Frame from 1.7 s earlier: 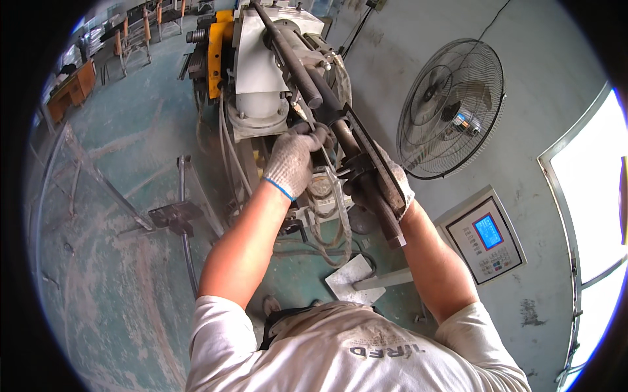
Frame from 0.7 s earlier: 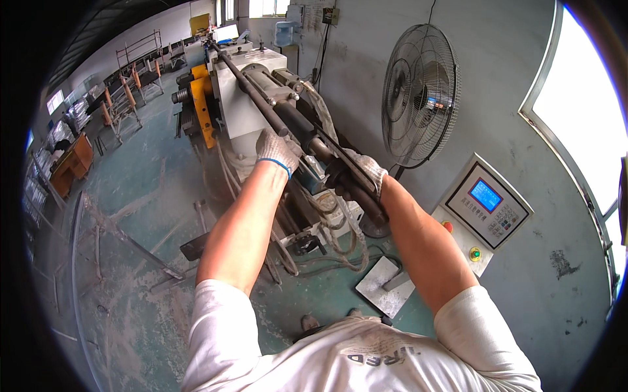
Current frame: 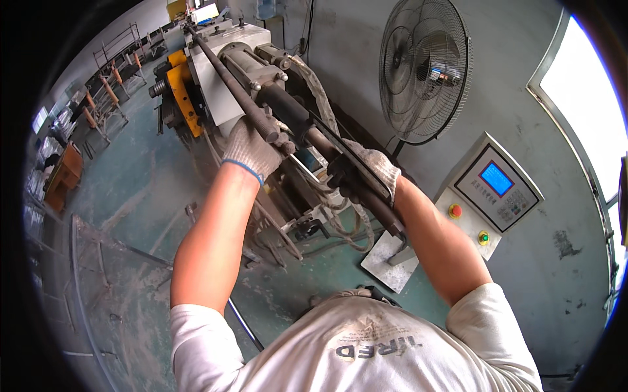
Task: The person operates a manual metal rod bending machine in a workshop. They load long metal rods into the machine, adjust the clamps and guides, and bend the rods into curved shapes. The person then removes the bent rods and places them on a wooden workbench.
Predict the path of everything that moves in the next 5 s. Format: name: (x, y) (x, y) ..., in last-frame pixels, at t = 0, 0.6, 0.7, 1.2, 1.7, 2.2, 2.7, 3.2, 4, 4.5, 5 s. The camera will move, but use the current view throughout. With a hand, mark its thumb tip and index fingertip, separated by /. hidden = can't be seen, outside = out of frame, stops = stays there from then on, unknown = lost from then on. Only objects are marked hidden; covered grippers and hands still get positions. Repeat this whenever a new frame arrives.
silver hex key: (301, 168) (297, 168) (301, 168) (265, 191) (303, 320) outside hidden hidden outside (161, 375) (128, 202)
left hand: (265, 108)/(265, 120) (248, 110)/(260, 120) (260, 110)/(269, 121) (239, 127)/(242, 137) (303, 307)/(302, 310) outside unknown
right hand: (336, 158)/(331, 153) (330, 149)/(323, 151) (333, 152)/(326, 152) (327, 140)/(324, 156) (328, 137)/(323, 157) (319, 228)/(312, 241) outside outside outside (178, 388)/(177, 378) (134, 218)/(135, 212)

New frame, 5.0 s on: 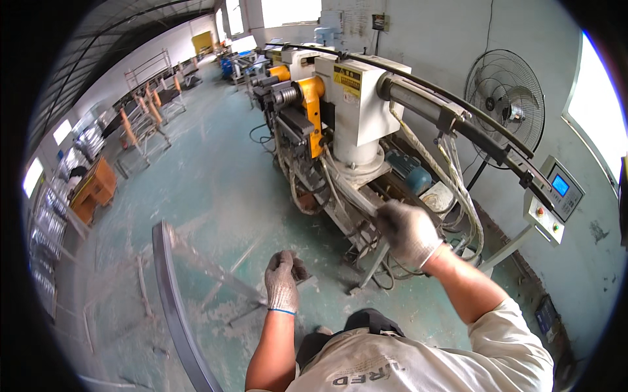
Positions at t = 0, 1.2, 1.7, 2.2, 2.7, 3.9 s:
left hand: (286, 249)/(295, 254) (222, 179)/(223, 180) (218, 131)/(218, 134) (208, 139)/(208, 141) (218, 118)/(218, 119) (226, 114)/(226, 116)
right hand: (383, 222)/(381, 216) (369, 41)/(376, 45) (252, 111)/(255, 111) (243, 133)/(247, 137) (240, 157)/(241, 164) (218, 124)/(221, 130)

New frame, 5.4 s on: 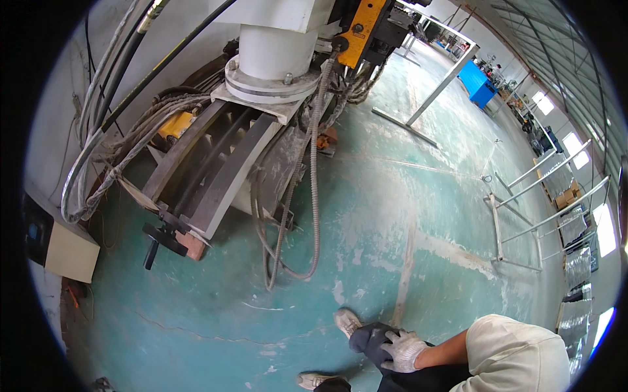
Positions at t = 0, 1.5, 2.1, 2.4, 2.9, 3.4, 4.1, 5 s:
left hand: outside outside (492, 349)/(487, 347) (527, 358)/(524, 357) outside unknown
right hand: (385, 364)/(385, 346) outside outside outside outside outside outside outside

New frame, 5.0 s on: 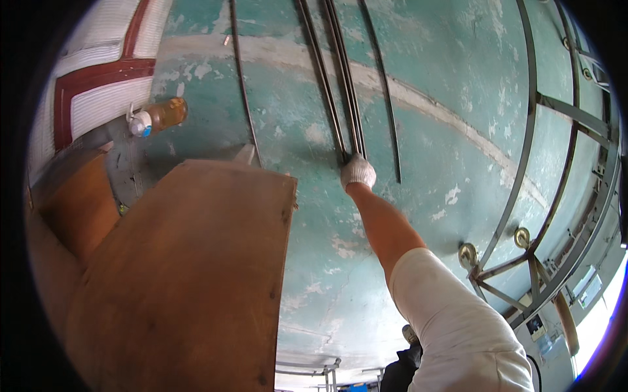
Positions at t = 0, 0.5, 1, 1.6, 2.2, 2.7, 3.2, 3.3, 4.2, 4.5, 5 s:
long dark metal rod: (318, 64) (311, 40) hidden hidden outside outside outside outside outside outside outside
left hand: outside outside outside outside outside (446, 385)/(440, 384) (470, 379)/(465, 382) (471, 381)/(466, 383) (482, 387)/(479, 388) (482, 388)/(481, 387) (475, 388)/(473, 387)
right hand: (349, 163)/(352, 163) (347, 198)/(349, 188) outside unknown

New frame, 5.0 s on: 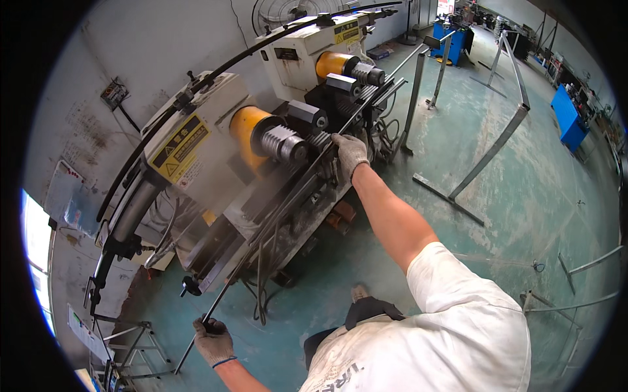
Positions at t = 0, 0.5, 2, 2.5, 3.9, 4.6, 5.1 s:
long dark metal rod: (334, 140) (327, 130) (331, 137) (330, 124) stops
left hand: (189, 321)/(200, 318) (192, 282)/(196, 277) (243, 290)/(246, 292) (267, 309)/(269, 311) (305, 293)/(306, 293) (299, 286)/(301, 285) (175, 240)/(181, 238)
right hand: (333, 133)/(334, 136) (327, 124)/(327, 131) (337, 126)/(342, 137) (383, 222)/(386, 234) (403, 217)/(407, 221) (423, 214)/(425, 217) (421, 77)/(421, 77)

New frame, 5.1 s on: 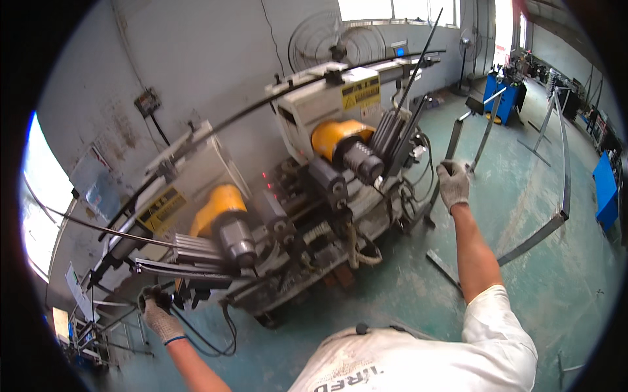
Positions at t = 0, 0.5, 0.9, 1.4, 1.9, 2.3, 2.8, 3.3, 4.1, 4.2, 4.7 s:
long dark metal rod: (312, 215) (312, 215) (306, 210) (306, 213) (308, 217) (313, 211) (309, 219) (308, 218) (309, 260) (307, 288) outside
left hand: (146, 289)/(152, 288) (141, 191)/(145, 186) (146, 164)/(149, 162) (140, 151)/(141, 153) (140, 145)/(141, 147) (143, 154)/(143, 159) (141, 181)/(143, 185) (145, 181)/(138, 183) (143, 293)/(144, 295) (155, 353)/(154, 355) unknown
right hand: (439, 167)/(442, 165) (370, 42)/(386, 27) (340, 34)/(347, 35) (341, 38)/(346, 34) (343, 38)/(347, 37) (352, 39)/(360, 38) (365, 181)/(363, 180) (348, 184)/(348, 188) (369, 224)/(365, 224) (361, 244)/(358, 243) outside

